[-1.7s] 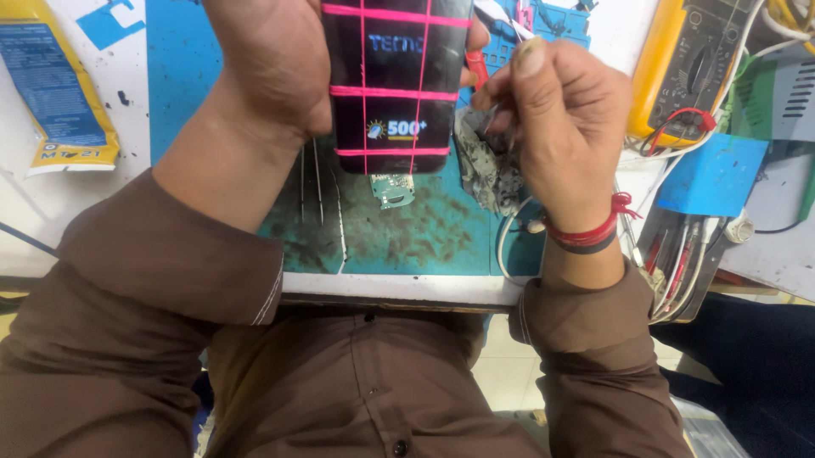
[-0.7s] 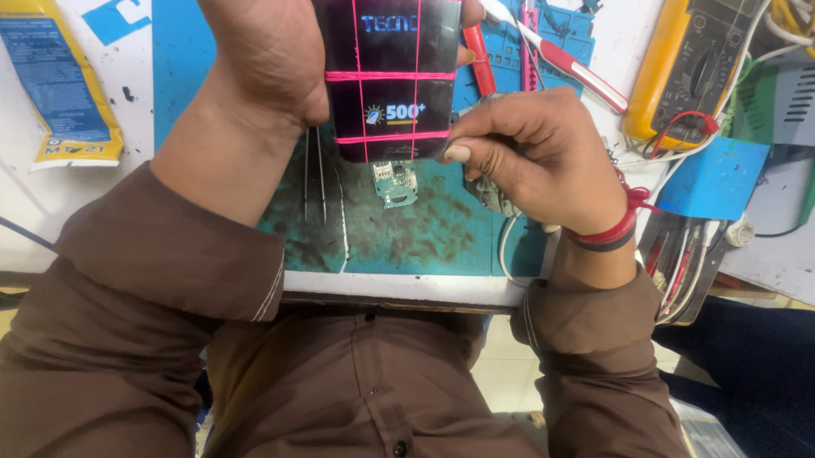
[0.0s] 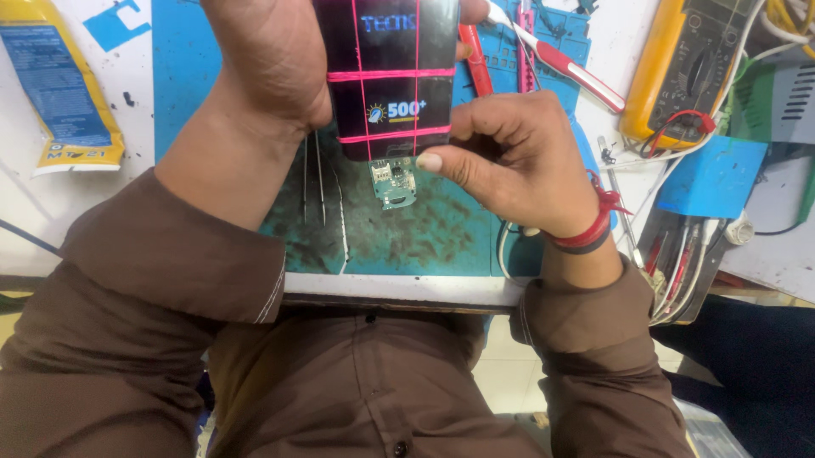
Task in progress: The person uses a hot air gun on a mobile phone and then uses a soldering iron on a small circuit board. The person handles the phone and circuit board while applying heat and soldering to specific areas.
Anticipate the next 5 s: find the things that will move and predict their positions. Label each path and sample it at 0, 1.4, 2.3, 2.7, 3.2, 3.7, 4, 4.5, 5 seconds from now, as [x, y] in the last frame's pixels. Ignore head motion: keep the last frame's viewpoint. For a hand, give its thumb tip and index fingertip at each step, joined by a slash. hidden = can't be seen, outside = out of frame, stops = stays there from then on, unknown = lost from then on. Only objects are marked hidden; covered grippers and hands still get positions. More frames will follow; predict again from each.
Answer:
smartphone wrapped in pink rubber bands: [390, 53] [386, 38] [397, 39] [401, 42] [392, 41] [385, 43] [380, 42] stops
left hand: outside/[412, 2] outside/[412, 1] outside [191, 9]/outside outside/[406, 5] outside/[417, 10] outside/[420, 10] outside/[407, 9] outside/[406, 8]
right hand: [425, 160]/[449, 155] [442, 139]/[440, 117] [378, 148]/[447, 96] [365, 163]/[457, 59] [387, 154]/[463, 128] [422, 153]/[465, 145] [443, 133]/[434, 126] [428, 152]/[447, 141] [423, 127]/[451, 124]

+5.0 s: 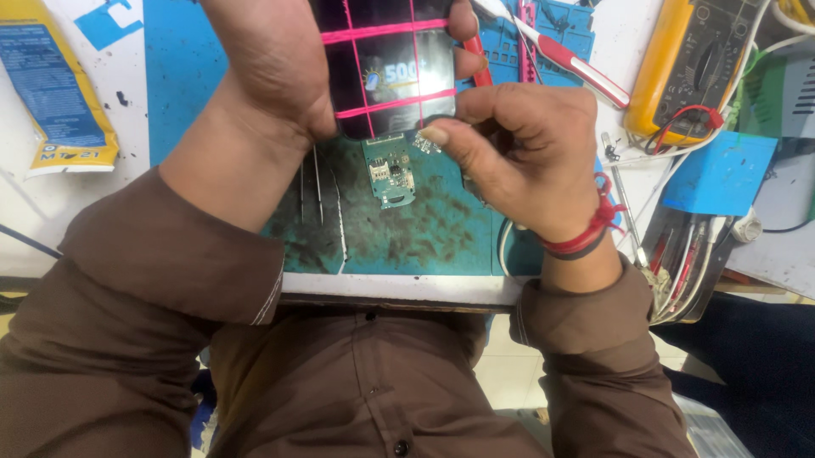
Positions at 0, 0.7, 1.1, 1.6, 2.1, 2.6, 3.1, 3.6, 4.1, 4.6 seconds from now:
smartphone wrapped in pink rubber bands: [386, 36] [394, 41] [391, 40] [410, 44] [409, 47] [406, 47] [408, 50] [408, 48] [408, 50] [395, 47]
left hand: outside/[412, 5] outside outside outside outside outside outside outside outside outside
right hand: [429, 126]/[457, 123] [413, 147]/[466, 134] [446, 133]/[464, 130] [472, 129]/[507, 71] [437, 135]/[554, 17] [480, 116]/[590, 40] [415, 124]/[548, 12] [423, 121]/[548, 24] [428, 128]/[549, 34] [466, 127]/[548, 50]

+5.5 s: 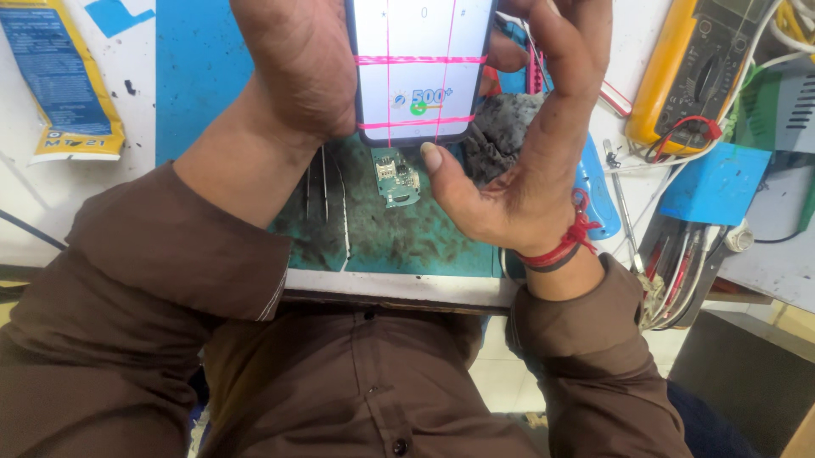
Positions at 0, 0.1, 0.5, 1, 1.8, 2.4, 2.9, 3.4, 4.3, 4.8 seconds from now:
smartphone wrapped in pink rubber bands: [419, 46] [420, 46] [420, 47] [420, 45] [421, 45] [421, 43] [422, 37] [420, 31] [424, 5] outside
right hand: [435, 153]/[552, 27] [433, 153]/[549, 29] [442, 145]/[552, 23] [478, 130]/[576, 45] [497, 115]/[586, 50] [499, 121]/[587, 46] [494, 125]/[589, 44] [429, 151]/outside [437, 161]/[573, 4] [501, 97]/[537, 49]

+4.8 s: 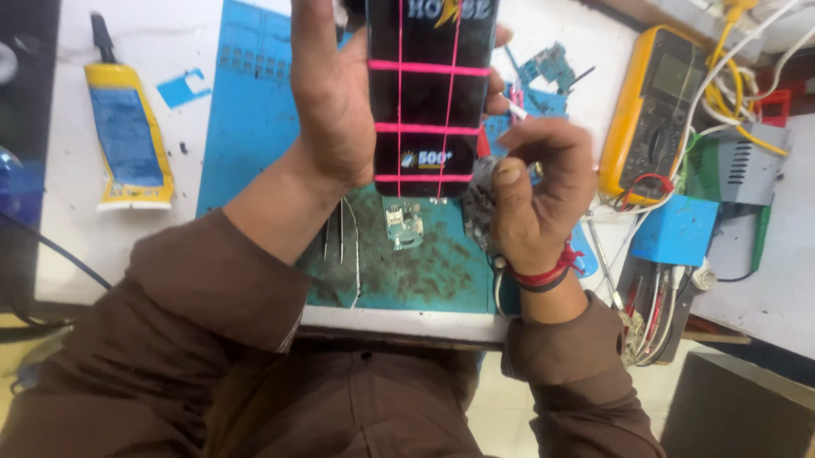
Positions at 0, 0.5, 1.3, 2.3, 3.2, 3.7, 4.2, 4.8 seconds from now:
smartphone wrapped in pink rubber bands: [429, 84] [505, 105] hidden hidden hidden hidden hidden hidden
small green circuit board: [404, 221] [404, 221] [404, 221] [405, 208] [376, 242] [383, 253] stops
metal tweezers: [334, 229] [334, 229] [334, 229] [321, 150] [313, 133] stops
left hand: [291, 15]/[472, 18] [302, 22]/[492, 41] [453, 167]/[477, 130] [305, 222]/[297, 202] [379, 266]/[367, 235] [85, 173]/[75, 150] [52, 291]/outside outside
right hand: [492, 164]/[516, 129] [538, 205]/[526, 176] [727, 392]/[745, 391] [427, 255]/[437, 229] [405, 248]/[400, 207] [423, 321]/[444, 333] [426, 325]/[449, 338] [519, 270]/[523, 245]

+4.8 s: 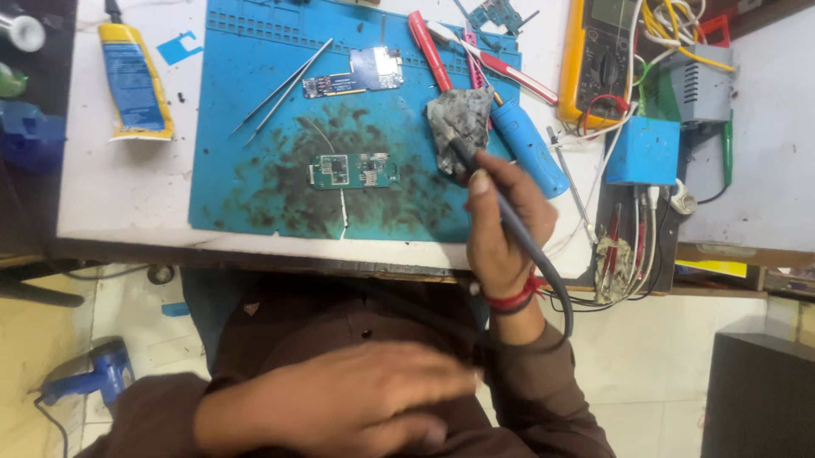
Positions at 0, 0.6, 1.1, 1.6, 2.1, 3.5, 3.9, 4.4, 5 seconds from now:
small green circuit board: [354, 170] [352, 157] [359, 148] [361, 151] [365, 157] stops
dark gray soldering iron: [490, 191] [470, 219] [413, 221] [433, 217] [432, 220] [429, 217] stops
left hand: [432, 442]/[476, 383] [324, 184]/[317, 137] [334, 178]/[325, 133] [331, 173]/[327, 134] [372, 182]/[366, 157] stops
right hand: [476, 174]/[479, 153] [451, 196]/[452, 186] [396, 210]/[407, 196] [422, 209]/[433, 198] [414, 205]/[424, 198] [407, 205]/[419, 199] stops

